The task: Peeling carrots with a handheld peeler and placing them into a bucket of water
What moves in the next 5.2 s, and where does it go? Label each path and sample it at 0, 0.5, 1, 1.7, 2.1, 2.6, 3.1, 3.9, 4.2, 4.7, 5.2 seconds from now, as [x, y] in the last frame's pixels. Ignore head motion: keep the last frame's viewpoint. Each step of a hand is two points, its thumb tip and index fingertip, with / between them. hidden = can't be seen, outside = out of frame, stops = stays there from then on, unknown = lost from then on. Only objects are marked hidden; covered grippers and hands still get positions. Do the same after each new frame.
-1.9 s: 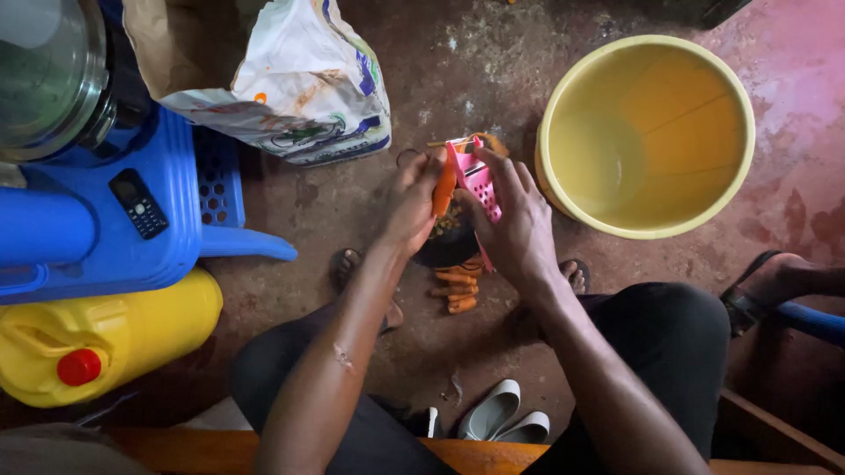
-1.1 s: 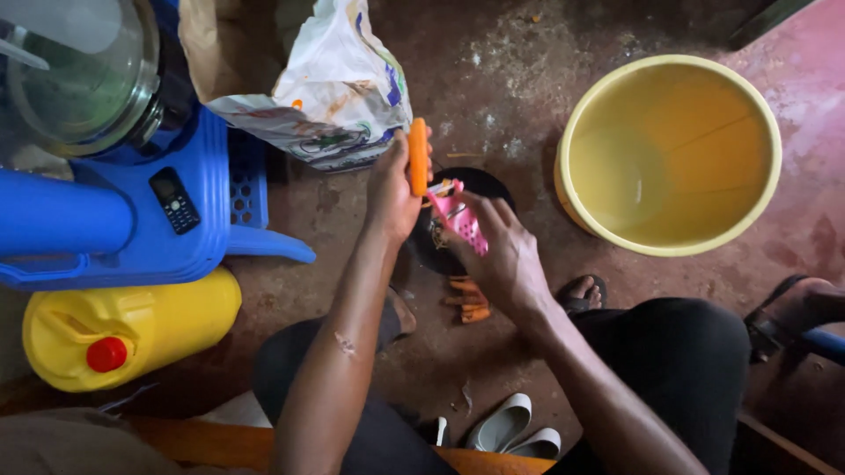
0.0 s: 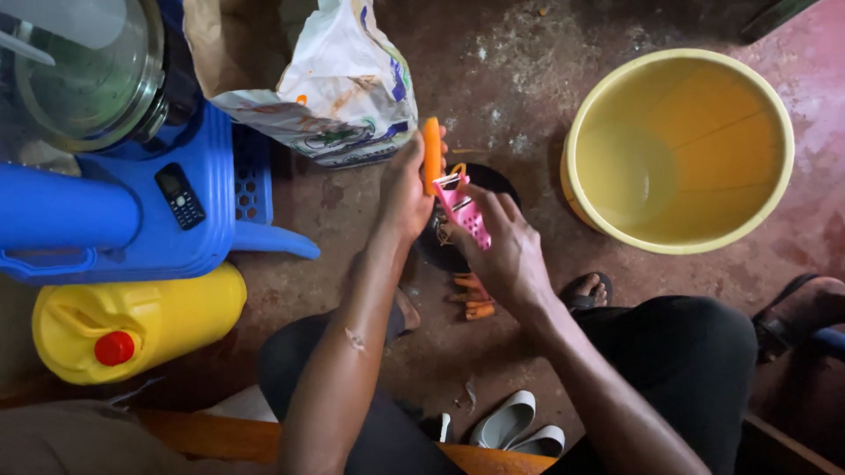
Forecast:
pink handheld peeler: [463, 214] [462, 222] [503, 165] [486, 173] [486, 175] [480, 203] [475, 189] [467, 217] [486, 182] [453, 231] [488, 181]
slim carrot: [432, 156] [407, 145] [575, 204] [638, 151] stops
medium carrot: hidden hidden hidden hidden [499, 283] [452, 201] [447, 198] [425, 166] [449, 184] [414, 159] [453, 187]
left hand: [416, 132]/[438, 127] [392, 126]/[401, 128] [518, 226]/[513, 226] [474, 292]/[475, 279] [507, 287]/[501, 273] [446, 161]/[460, 166] [442, 170]/[444, 160] [404, 136]/[427, 136] [444, 154]/[453, 159] [395, 130]/[412, 132] [452, 154]/[459, 151]
right hand: [449, 228]/[462, 185] [450, 241]/[463, 202] [488, 184]/[497, 141] [477, 189]/[476, 147] [479, 192]/[483, 155] [471, 217]/[476, 173] [462, 210]/[471, 162] [455, 236]/[463, 195] [472, 202]/[484, 154] [446, 251]/[450, 209] [475, 203]/[485, 153]

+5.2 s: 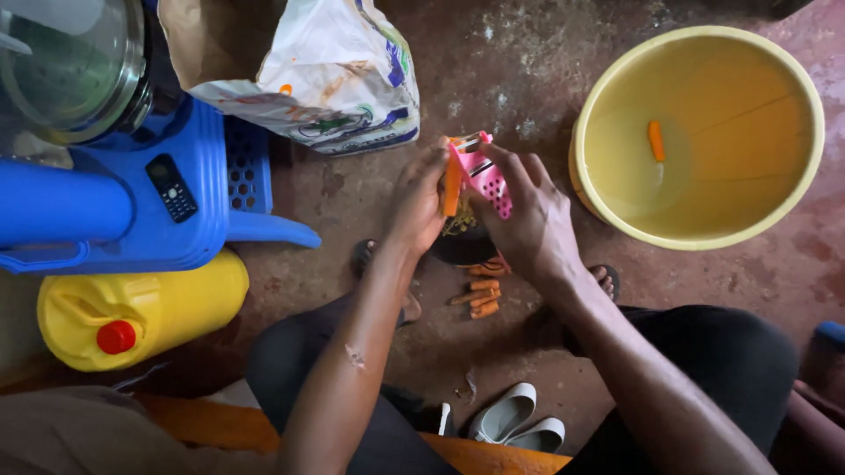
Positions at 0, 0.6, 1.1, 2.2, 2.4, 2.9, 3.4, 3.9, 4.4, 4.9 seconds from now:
pink handheld peeler: [486, 177] [445, 222] [488, 178] [478, 182] [443, 228] [484, 179] [443, 226] [488, 175] [445, 223] [491, 176]
medium carrot: [452, 181] [394, 154] [455, 185] [451, 175] [408, 149] [446, 177] [403, 144] [453, 179] [396, 143] [455, 179]
left hand: [450, 146]/[458, 142] [375, 122]/[400, 118] [450, 151]/[459, 152] [445, 143]/[458, 141] [391, 121]/[410, 118] [442, 149]/[450, 141] [388, 115]/[409, 113] [450, 153]/[460, 152] [375, 118]/[400, 113] [452, 149]/[459, 149]
right hand: [472, 200]/[483, 146] [435, 241]/[439, 197] [472, 201]/[485, 146] [461, 207]/[472, 156] [432, 246]/[435, 203] [466, 196]/[479, 141] [435, 246]/[439, 198] [470, 197]/[483, 138] [436, 244]/[440, 197] [474, 196]/[487, 141]

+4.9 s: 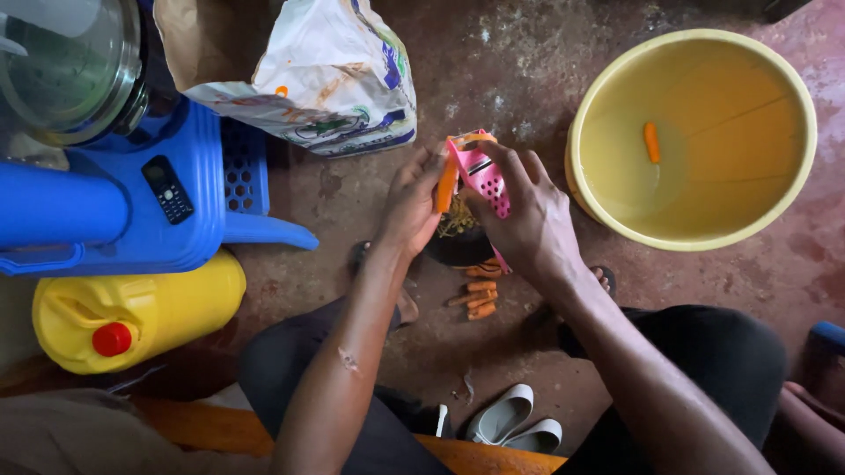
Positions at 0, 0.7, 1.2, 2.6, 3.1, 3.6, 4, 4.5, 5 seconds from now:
pink handheld peeler: [485, 178] [473, 182] [456, 205] [474, 180] [500, 158] [488, 167] [478, 173] [474, 169] [489, 169]
medium carrot: [446, 181] [430, 162] [429, 157] [427, 176] [609, 178] [645, 141] stops
thick carrot: hidden hidden hidden hidden hidden hidden hidden [489, 298] [442, 183]
left hand: [446, 151]/[453, 151] [417, 138]/[436, 135] [417, 133]/[431, 129] [422, 156]/[435, 156] [528, 248]/[527, 246] [457, 269]/[463, 273] [474, 278]/[489, 272] [501, 273]/[486, 280] [444, 177]/[447, 177]
right hand: [467, 198]/[480, 143] [457, 210]/[469, 150] [441, 222]/[451, 174] [454, 199]/[468, 147] [470, 182]/[482, 126] [470, 186]/[481, 133] [468, 191]/[475, 144] [460, 195]/[471, 143] [469, 187]/[481, 127]

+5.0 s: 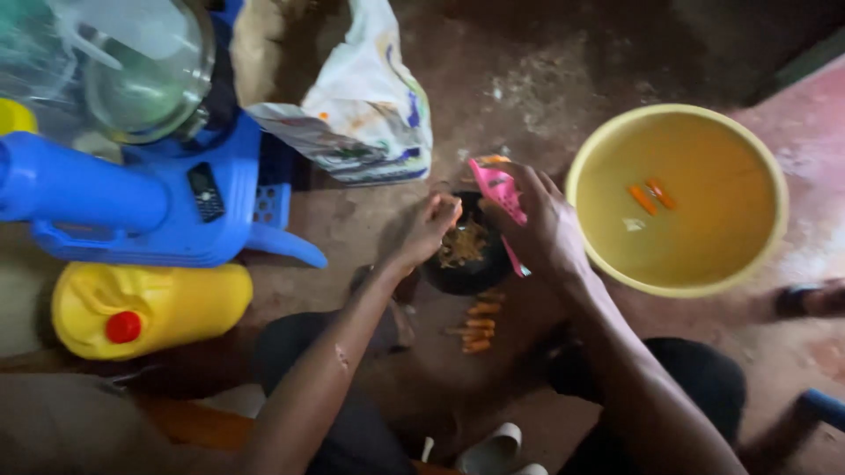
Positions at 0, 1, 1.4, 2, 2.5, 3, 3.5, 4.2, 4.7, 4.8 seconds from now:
pink handheld peeler: [499, 193] [494, 188] [463, 221] [492, 189] [476, 203] [488, 192] [483, 194] [458, 225] [497, 188] [497, 188]
thick carrot: [456, 210] [459, 181] [432, 156] [457, 179] [444, 164] [457, 177] [448, 166] [428, 159] [459, 179] [459, 179]
left hand: [458, 204]/[460, 205] [459, 147]/[469, 156] [416, 130]/[435, 132] [455, 145]/[468, 149] [433, 136]/[453, 138] [452, 146]/[469, 153] [441, 136]/[462, 138] [414, 132]/[432, 136] [461, 149]/[470, 154] [461, 149]/[470, 153]
right hand: [481, 207]/[495, 157] [475, 198]/[493, 155] [447, 236]/[461, 196] [469, 199]/[485, 157] [456, 224]/[470, 174] [463, 202]/[479, 167] [456, 203]/[475, 159] [443, 235]/[455, 197] [472, 199]/[493, 156] [472, 199]/[493, 156]

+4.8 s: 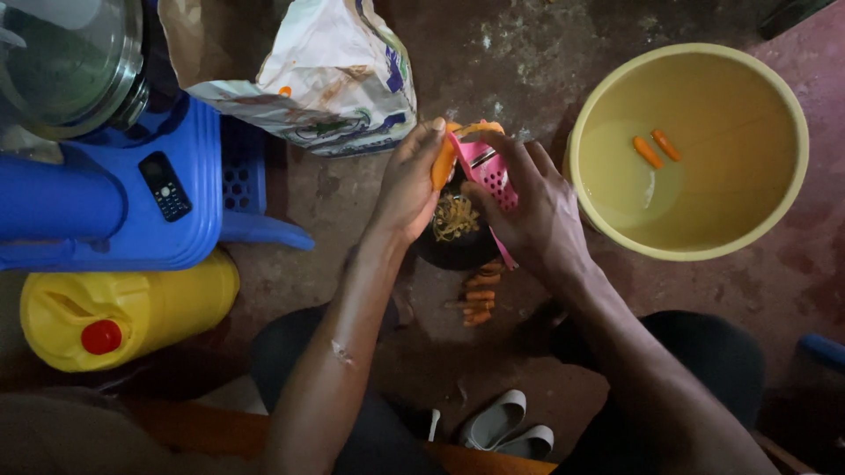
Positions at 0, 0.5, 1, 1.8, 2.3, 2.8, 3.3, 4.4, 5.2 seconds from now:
pink handheld peeler: [488, 173] [478, 179] [470, 184] [458, 205] [487, 175] [446, 223] [490, 175] [470, 205] [451, 217]
thick carrot: [444, 158] [441, 152] [429, 148] [415, 140] [445, 166] [416, 133] [449, 161] [122, 240] [149, 216]
left hand: [444, 124]/[454, 127] [433, 121]/[447, 123] [426, 117]/[442, 116] [397, 109]/[425, 108] [448, 140]/[451, 131] [401, 107]/[416, 104] [448, 130]/[461, 127] [146, 219]/[136, 224] [171, 192]/[170, 206]
right hand: [461, 187]/[482, 133] [450, 189]/[466, 144] [439, 205]/[460, 147] [440, 222]/[452, 169] [463, 187]/[480, 140] [429, 236]/[439, 188] [468, 187]/[483, 131] [448, 226]/[450, 171] [443, 230]/[444, 185]

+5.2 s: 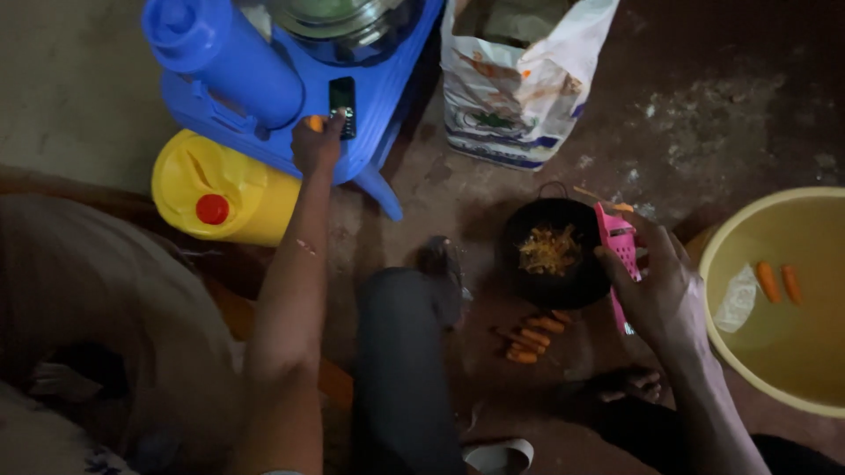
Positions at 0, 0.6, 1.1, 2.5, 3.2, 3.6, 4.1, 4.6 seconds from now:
pink handheld peeler: [618, 247] [623, 246] [625, 248] [658, 244] [705, 236] [644, 256] [656, 249] [703, 236]
thick carrot: [314, 124] [315, 118] [315, 115] [598, 186] [632, 208] [617, 172] [631, 187] [639, 200]
left hand: [343, 112]/[332, 124] [358, 118]/[327, 119] [345, 114]/[334, 119] [607, 159]/[614, 163] [644, 178]/[651, 178] [624, 144]/[620, 146] [639, 162]/[634, 159] [659, 169]/[668, 175]
right hand: [606, 254]/[623, 214] [608, 251]/[629, 210] [611, 251]/[632, 211] [631, 254]/[674, 206] [663, 241]/[717, 197] [615, 267]/[656, 222] [632, 254]/[669, 216] [669, 239]/[717, 195]

